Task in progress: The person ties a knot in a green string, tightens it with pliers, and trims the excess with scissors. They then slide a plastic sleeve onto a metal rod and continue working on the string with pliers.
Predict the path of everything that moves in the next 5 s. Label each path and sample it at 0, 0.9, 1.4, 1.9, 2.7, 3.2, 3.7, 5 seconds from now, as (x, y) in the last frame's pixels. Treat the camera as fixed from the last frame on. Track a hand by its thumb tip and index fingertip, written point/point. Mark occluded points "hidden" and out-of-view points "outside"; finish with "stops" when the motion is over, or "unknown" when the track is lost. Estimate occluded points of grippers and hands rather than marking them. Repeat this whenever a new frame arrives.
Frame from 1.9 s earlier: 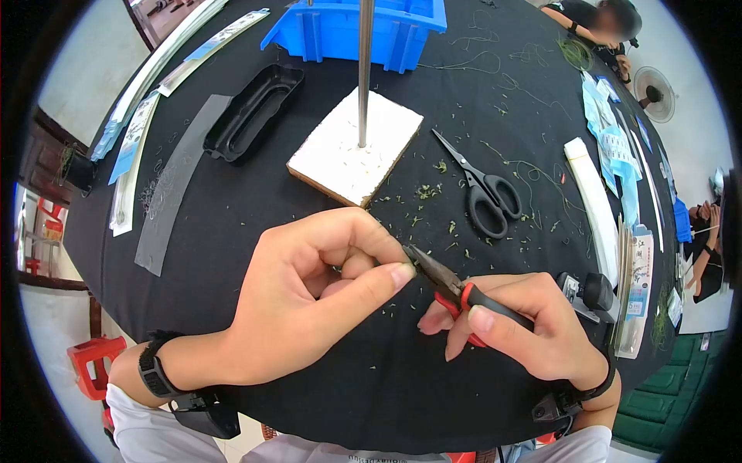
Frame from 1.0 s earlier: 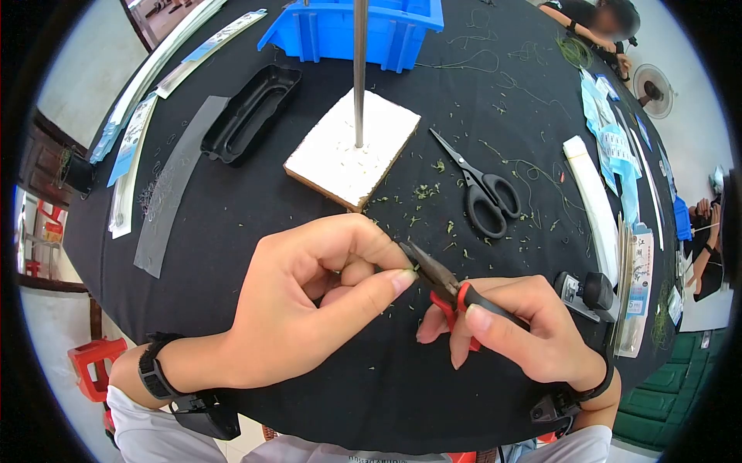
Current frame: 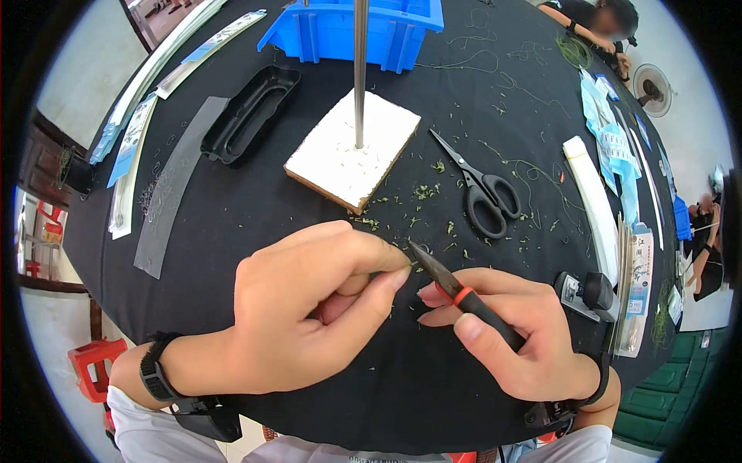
red-handled needle-nose pliers: (463, 295) (461, 304) (459, 314) (467, 282) (469, 260) (466, 257) (473, 270) (504, 255)
thin green string with hook: (412, 264) (379, 269) (390, 277) (387, 222) (399, 230) (401, 231) (409, 243) (431, 298)
left hand: (382, 275)/(386, 265) (370, 277)/(394, 268) (378, 286)/(406, 277) (367, 237)/(368, 234) (383, 241)/(384, 241) (387, 237)/(386, 242) (394, 248)/(386, 253) (404, 313)/(405, 303)
right hand: (447, 326)/(444, 313) (438, 346)/(437, 321) (437, 352)/(450, 339) (469, 309)/(455, 284) (460, 297)/(468, 268) (454, 291)/(467, 263) (446, 307)/(474, 292) (456, 307)/(455, 271)

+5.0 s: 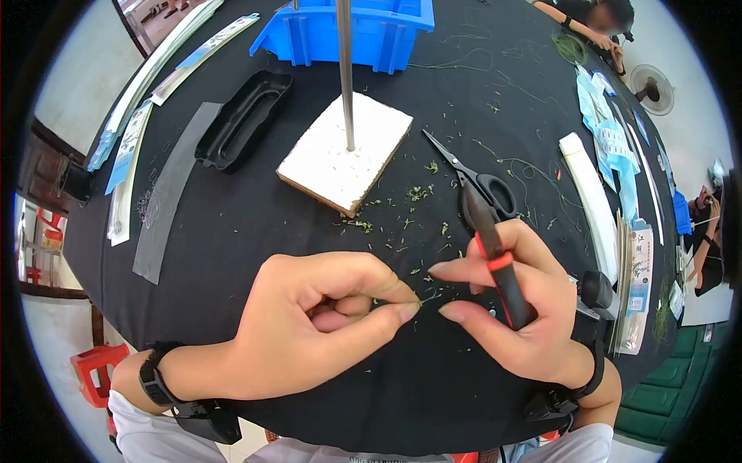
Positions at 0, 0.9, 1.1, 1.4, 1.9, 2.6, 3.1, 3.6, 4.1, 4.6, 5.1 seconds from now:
red-handled needle-nose pliers: (496, 257) (461, 285) (456, 283) (466, 274) (462, 310) (456, 295) (458, 254) (455, 271) (454, 279) (452, 281) (442, 304)
thin green string with hook: (423, 301) (427, 321) (427, 323) (428, 317) (413, 300) (426, 321) (382, 236) (388, 244) (391, 250) (392, 250) (381, 231)
left hand: (396, 316)/(397, 306) (406, 327)/(414, 316) (405, 327)/(415, 317) (403, 323)/(409, 317) (407, 321)/(406, 322) (398, 331)/(403, 323) (361, 246)/(365, 250) (369, 252)/(375, 253) (374, 260)/(377, 254) (374, 255)/(372, 249) (356, 238)/(359, 235)
right hand: (449, 309)/(447, 274) (444, 330)/(441, 309) (442, 330)/(440, 310) (449, 323)/(443, 309) (449, 325)/(456, 304) (447, 325)/(443, 312) (452, 289)/(457, 258) (438, 303)/(458, 286) (435, 314)/(448, 295) (433, 316)/(444, 295) (439, 336)/(458, 316)

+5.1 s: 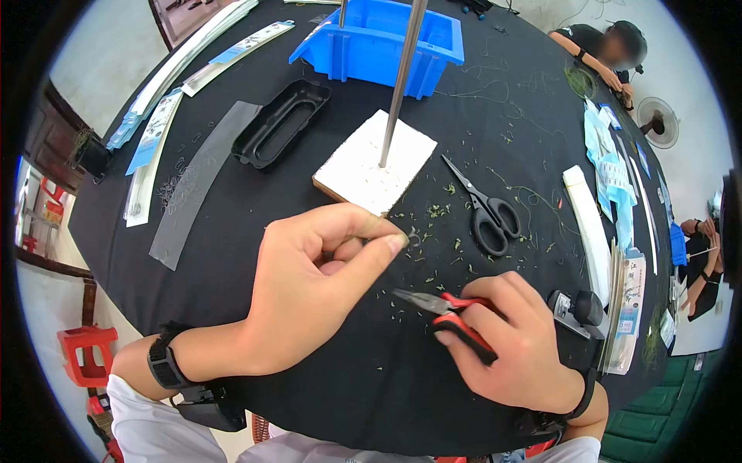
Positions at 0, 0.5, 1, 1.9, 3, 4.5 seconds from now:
red-handled needle-nose pliers: (452, 310) (439, 320) stops
black scissors: (479, 201) (479, 201) (481, 202) (473, 291) (462, 291) (469, 238)
thin green string with hook: (410, 240) (445, 316) (431, 302) (418, 253) (413, 243) (450, 287)
left hand: (390, 244)/(390, 242) (430, 318)/(427, 313) (419, 302)/(417, 304) (403, 244)/(395, 254) (398, 225)/(384, 247) (439, 286)/(433, 284)
right hand: (448, 338)/(467, 319) (452, 329)/(456, 318) (503, 238)/(517, 228) (487, 344)/(472, 300) (474, 326)/(464, 312) (456, 300)/(467, 273)

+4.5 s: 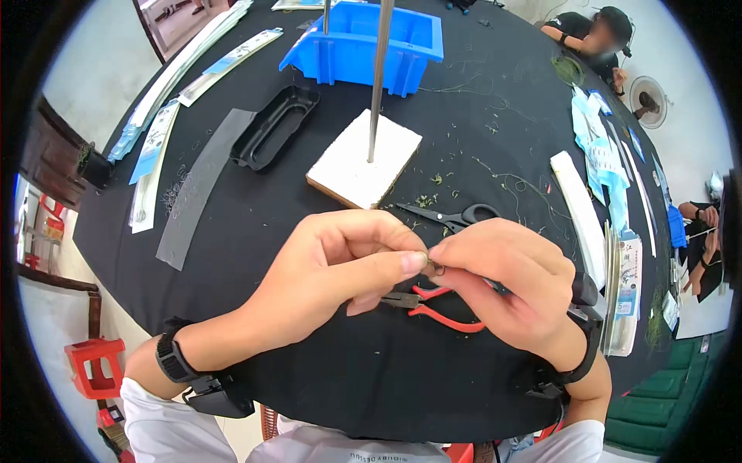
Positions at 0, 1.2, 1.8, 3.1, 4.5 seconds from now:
thin green string with hook: (432, 265) outside (329, 150) (440, 311) (464, 288)
left hand: (421, 263)/(417, 264) (141, 194)/(187, 80) (142, 134)/(281, 56) (341, 272)/(322, 252) (437, 307)/(457, 291)

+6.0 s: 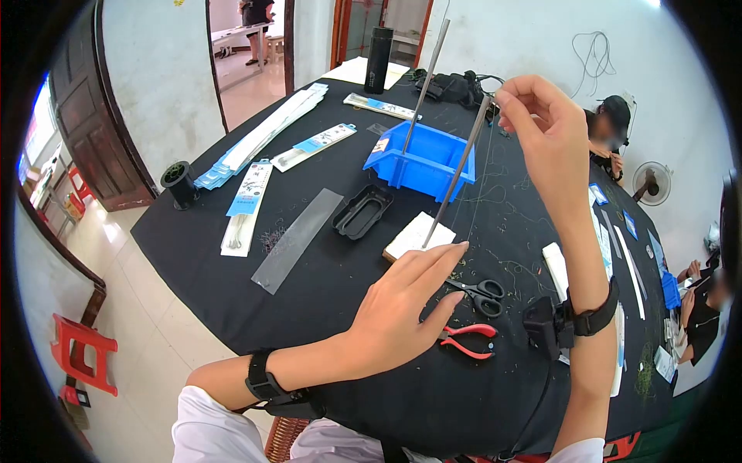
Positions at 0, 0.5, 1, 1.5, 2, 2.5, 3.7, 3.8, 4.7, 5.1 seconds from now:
thin green string with hook: (482, 179) (480, 182) (470, 239) hidden hidden hidden (457, 226) (457, 231) (469, 206) (465, 212)
whitish stack of plastic sleeves: (556, 271) (556, 271) (556, 271) (556, 271) (584, 308) (583, 306) (320, 25) (296, 30) (380, 213) (383, 211)
left hand: (452, 297)/(468, 246) (454, 304)/(468, 249) (459, 304)/(477, 261) (567, 287)/(548, 282) (548, 273)/(569, 262) (542, 273)/(564, 264) (281, 103)/(303, 10) (241, 140)/(263, 51) (335, 176)/(359, 160) (352, 177)/(342, 173)
right hand: (502, 95)/(504, 101) (499, 99)/(502, 107) (477, 238)/(461, 246) (464, 223)/(452, 239) (493, 233)/(475, 237) (513, 232)/(495, 233) (470, 226)/(452, 233) (472, 226)/(455, 235) (469, 227)/(451, 239) (458, 230)/(438, 245)

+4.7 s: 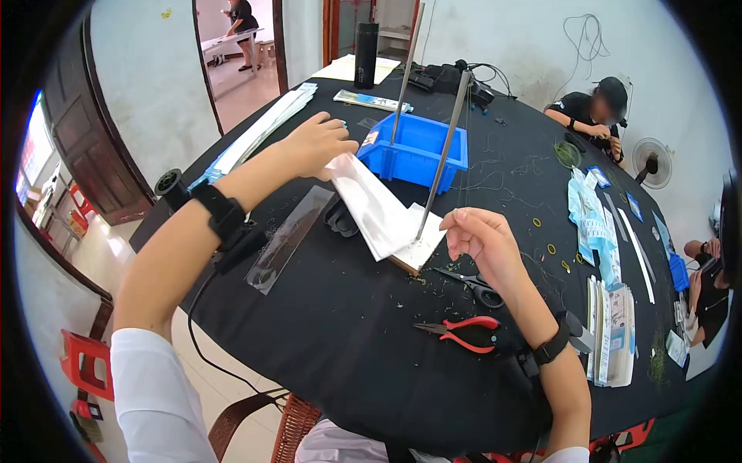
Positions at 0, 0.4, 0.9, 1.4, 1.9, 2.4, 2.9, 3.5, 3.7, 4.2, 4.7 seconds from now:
thin green string with hook: (459, 191) (455, 197) (440, 210) (439, 210) (441, 208) (439, 205) (440, 203) stops
single clear plastic sleeve: hidden hidden hidden (372, 198) (376, 195) (386, 198) (381, 189) (387, 75) (418, 39) (421, 36) (450, 61)
left hand: (323, 172)/(346, 154) (340, 171)/(331, 168) (358, 180)/(339, 195) (365, 196)/(358, 196) (367, 195)/(364, 201) (375, 213)/(371, 214) (357, 150)/(377, 171) (412, 81)/(424, 97) (430, 40)/(435, 58) (436, 37)/(439, 57) (463, 145)/(456, 138)
right hand: (460, 213)/(443, 227) (448, 216)/(429, 234) (445, 218)/(426, 233) (439, 220)/(421, 235) (441, 217)/(423, 233) (440, 218)/(421, 233) (439, 219)/(420, 235) (436, 218)/(417, 235) (437, 218)/(418, 234) (437, 219)/(417, 235) (441, 211)/(420, 225)

